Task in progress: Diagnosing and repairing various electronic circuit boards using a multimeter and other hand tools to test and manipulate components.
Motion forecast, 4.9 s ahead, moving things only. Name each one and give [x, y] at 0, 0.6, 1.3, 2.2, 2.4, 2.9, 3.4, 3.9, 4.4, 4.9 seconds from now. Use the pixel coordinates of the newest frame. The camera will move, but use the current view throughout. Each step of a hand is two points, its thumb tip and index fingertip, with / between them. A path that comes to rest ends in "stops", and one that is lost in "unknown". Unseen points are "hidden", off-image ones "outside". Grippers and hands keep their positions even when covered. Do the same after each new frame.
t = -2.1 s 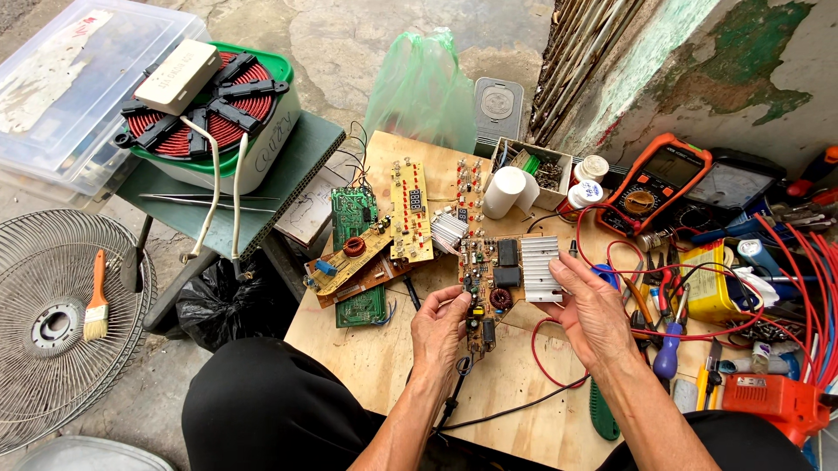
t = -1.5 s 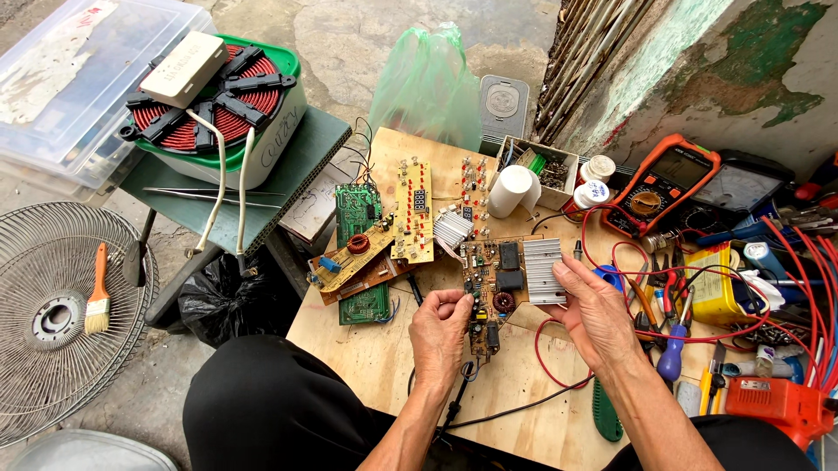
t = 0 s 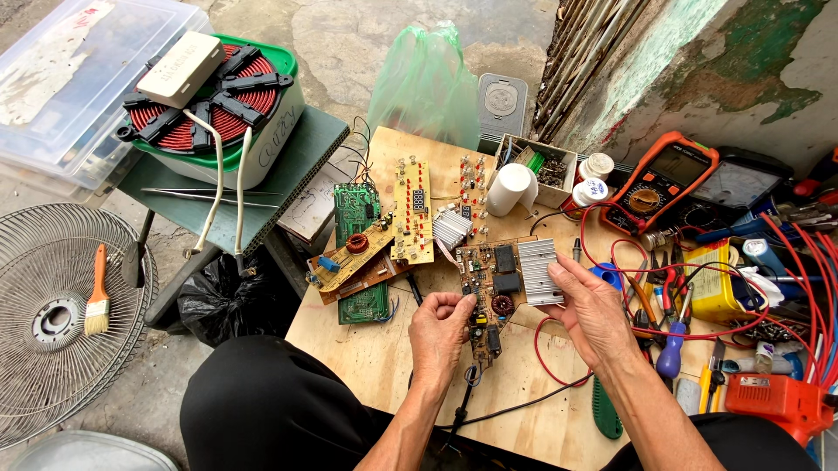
circuit board with heatsink: [504, 281] [507, 284] [510, 286] [505, 286] [508, 285] [508, 286] [505, 283] [518, 265] [529, 248] [497, 226]
left hand: [472, 295]/[467, 305] [468, 300]/[469, 302] [472, 297]/[470, 289] [477, 298]/[474, 280] [477, 300]/[475, 282] [466, 299]/[470, 281] [460, 300]/[466, 281] [501, 281]/[476, 235] [547, 296]/[535, 229] [491, 239]/[474, 194]
right hand: [552, 270]/[548, 253] [547, 276]/[550, 256] [549, 277]/[549, 259] [525, 288]/[533, 266] [527, 287]/[539, 265] [533, 287]/[551, 261] [560, 276]/[555, 261] [555, 267]/[556, 245] [549, 259]/[543, 238] [560, 267]/[546, 256]

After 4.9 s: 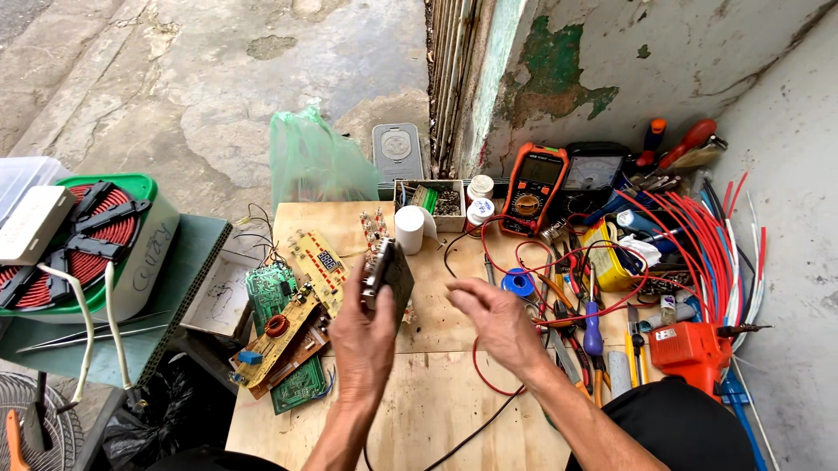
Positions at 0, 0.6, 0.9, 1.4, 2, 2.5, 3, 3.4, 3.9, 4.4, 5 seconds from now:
circuit board with heatsink: [389, 277] [380, 305] [376, 306] [369, 305] [375, 311] [376, 314] [377, 314] [378, 313] [379, 306] [386, 293] [425, 314]
purple-handled screwdriver: [592, 322] [592, 322] [592, 322] [598, 309] [567, 295] [502, 319] [495, 323] [496, 324] [507, 340] [493, 311] [483, 283]
left hand: [386, 292]/[360, 255] [342, 303]/[337, 280] [319, 299]/[329, 284] [309, 308]/[316, 292] [317, 323]/[326, 305] [318, 328]/[327, 310] [319, 329]/[328, 311] [320, 328]/[328, 310] [323, 327]/[328, 306] [329, 321]/[332, 304] [374, 336]/[383, 329]
right hand: [456, 296]/[445, 289] [612, 285]/[606, 313] [633, 316]/[623, 312] [586, 316]/[608, 318] [601, 284]/[603, 280] [517, 305]/[521, 309] [508, 311]/[511, 315] [511, 311]/[514, 315] [485, 332]/[485, 317] [480, 330]/[482, 331] [472, 308]/[468, 303]

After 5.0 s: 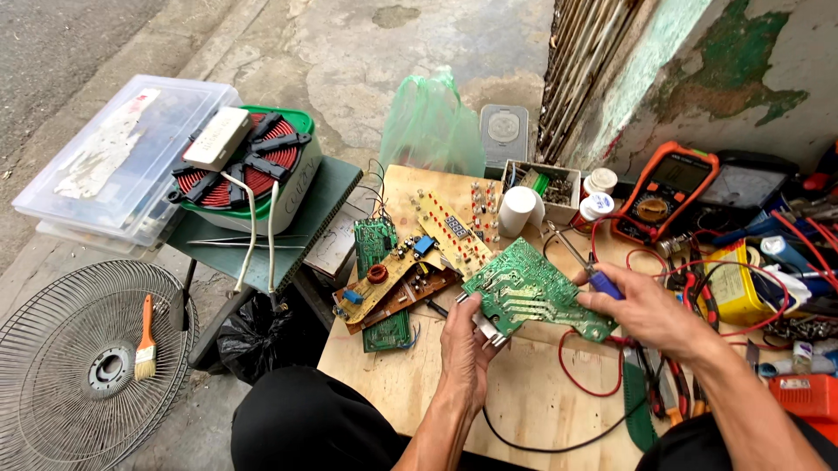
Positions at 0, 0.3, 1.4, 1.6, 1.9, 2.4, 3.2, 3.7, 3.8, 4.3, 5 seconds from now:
circuit board with heatsink: [526, 292] [535, 306] [540, 308] [535, 307] [531, 311] [530, 315] [535, 314] [536, 315] [536, 315] [537, 314] [518, 312]
purple-handled screwdriver: [596, 275] [596, 280] [609, 283] [617, 277] [573, 335] [564, 343] [568, 342] [569, 344] [569, 344] [569, 345] [578, 313]
left hand: [474, 301]/[480, 297] [502, 329]/[501, 320] [508, 337]/[506, 324] [508, 337]/[505, 324] [509, 338]/[502, 323] [504, 337]/[500, 323] [506, 341]/[502, 326] [505, 345]/[503, 328] [505, 345]/[503, 327] [504, 341]/[502, 325] [492, 347]/[484, 322]
right hand: [578, 297]/[572, 292] [585, 295]/[585, 294] [614, 303]/[590, 284] [608, 289]/[600, 286] [549, 335]/[562, 352] [535, 347]/[548, 344] [548, 347]/[553, 332] [553, 351]/[556, 337] [553, 351]/[555, 338] [548, 346]/[550, 346] [562, 321]/[581, 302]

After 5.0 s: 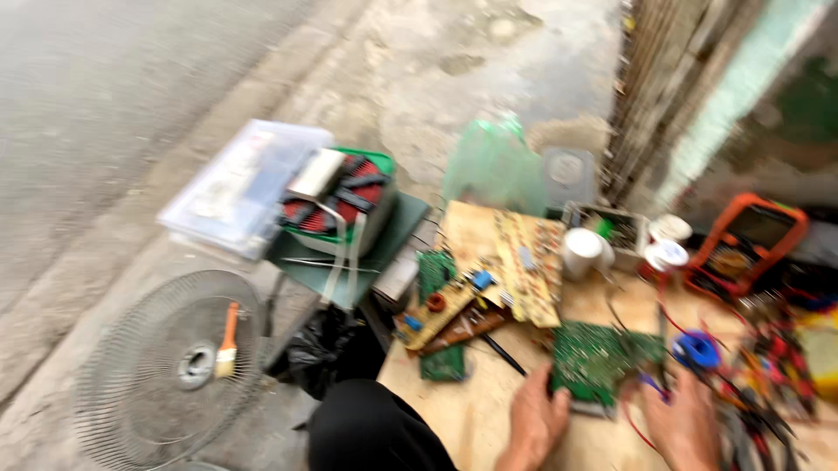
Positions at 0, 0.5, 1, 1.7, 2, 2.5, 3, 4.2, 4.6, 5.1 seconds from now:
circuit board with heatsink: [596, 362] hidden hidden hidden [615, 361] [615, 361] [615, 361] [645, 333] [646, 340] [638, 340]
purple-handled screwdriver: [663, 377] hidden hidden hidden hidden [677, 442] [706, 394] [817, 453] stops
clear plastic box with torn white label: [245, 183] [245, 183] [283, 176] [246, 196] [190, 172] [505, 293] [468, 338] [587, 444] [592, 431] [536, 408]
left hand: [564, 394]/[557, 367] [363, 264]/[396, 266] [208, 186]/[183, 195] [170, 213]/[155, 232] [87, 202]/[120, 207] [417, 295]/[423, 277] [417, 350]/[416, 334] outside/[532, 457] [543, 437]/[518, 421] [495, 426]/[466, 412]
right hand: [644, 382]/[667, 365] [427, 269]/[414, 287] [235, 222]/[292, 223] [242, 232]/[270, 231] [236, 206]/[253, 197] [668, 257]/[619, 257] [702, 405]/[705, 416] [666, 337]/[667, 337] [663, 346]/[662, 349] [653, 348]/[652, 349]

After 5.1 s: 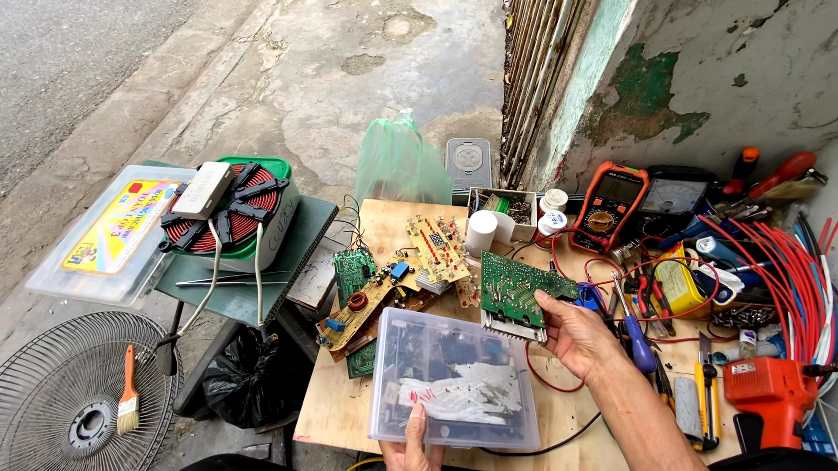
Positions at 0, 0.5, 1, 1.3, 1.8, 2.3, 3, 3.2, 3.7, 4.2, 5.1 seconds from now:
circuit board with heatsink: [521, 293] [516, 329] [514, 331] [513, 326] [513, 326] [513, 326] [511, 342] [508, 343] [506, 343] [504, 346] [518, 343]
yellow display circuit board: [437, 250] [437, 250] [437, 250] [437, 250] [437, 250] [437, 250] [437, 250] [437, 250] [442, 260] [437, 272] [454, 335]
clear plastic box with torn white label: [453, 378] [500, 355] stops
grey-handled tool: [686, 408] [686, 408] [686, 408] [686, 408] [686, 408] [682, 393] [669, 377] stops
left hand: [415, 406]/[388, 401] [475, 385]/[457, 372] [493, 439]/[459, 432] [489, 394]/[479, 403] [518, 393]/[529, 375] [534, 393]/[520, 385] [484, 360]/[472, 364] [469, 328]/[456, 338] [441, 301]/[425, 288] [440, 320]/[421, 304] [484, 361]/[486, 353]
right hand: [535, 296]/[535, 298] [531, 331]/[539, 344] [539, 344]/[538, 347] [605, 371]/[593, 361] [591, 386]/[591, 388] [692, 429]/[695, 438] [568, 332]/[554, 309] [569, 335]/[558, 305] [542, 342]/[548, 309] [514, 324]/[515, 301] [510, 336]/[528, 323]

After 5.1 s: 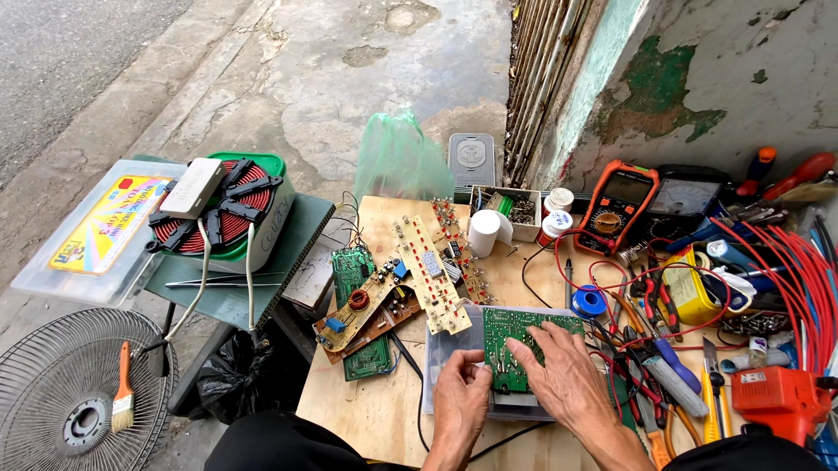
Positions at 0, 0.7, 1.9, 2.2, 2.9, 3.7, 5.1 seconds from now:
circuit board with heatsink: [521, 349] [562, 343] [573, 317] [573, 311] [568, 308] [569, 309] [587, 318]
yellow display circuit board: [432, 276] [432, 276] [432, 276] [432, 276] [432, 276] [432, 276] [466, 312]
left hand: [485, 369]/[488, 359] [542, 384]/[549, 362] [581, 340]/[576, 333] [580, 336]/[578, 328] [582, 339]/[580, 331] [577, 341]/[577, 332] [460, 351]/[432, 322]
right hand: [513, 343]/[531, 328] [556, 337]/[566, 301] [570, 359]/[558, 340] [583, 357]/[577, 312] [584, 359]/[582, 323] [587, 363]/[581, 324] [599, 354]/[598, 338]

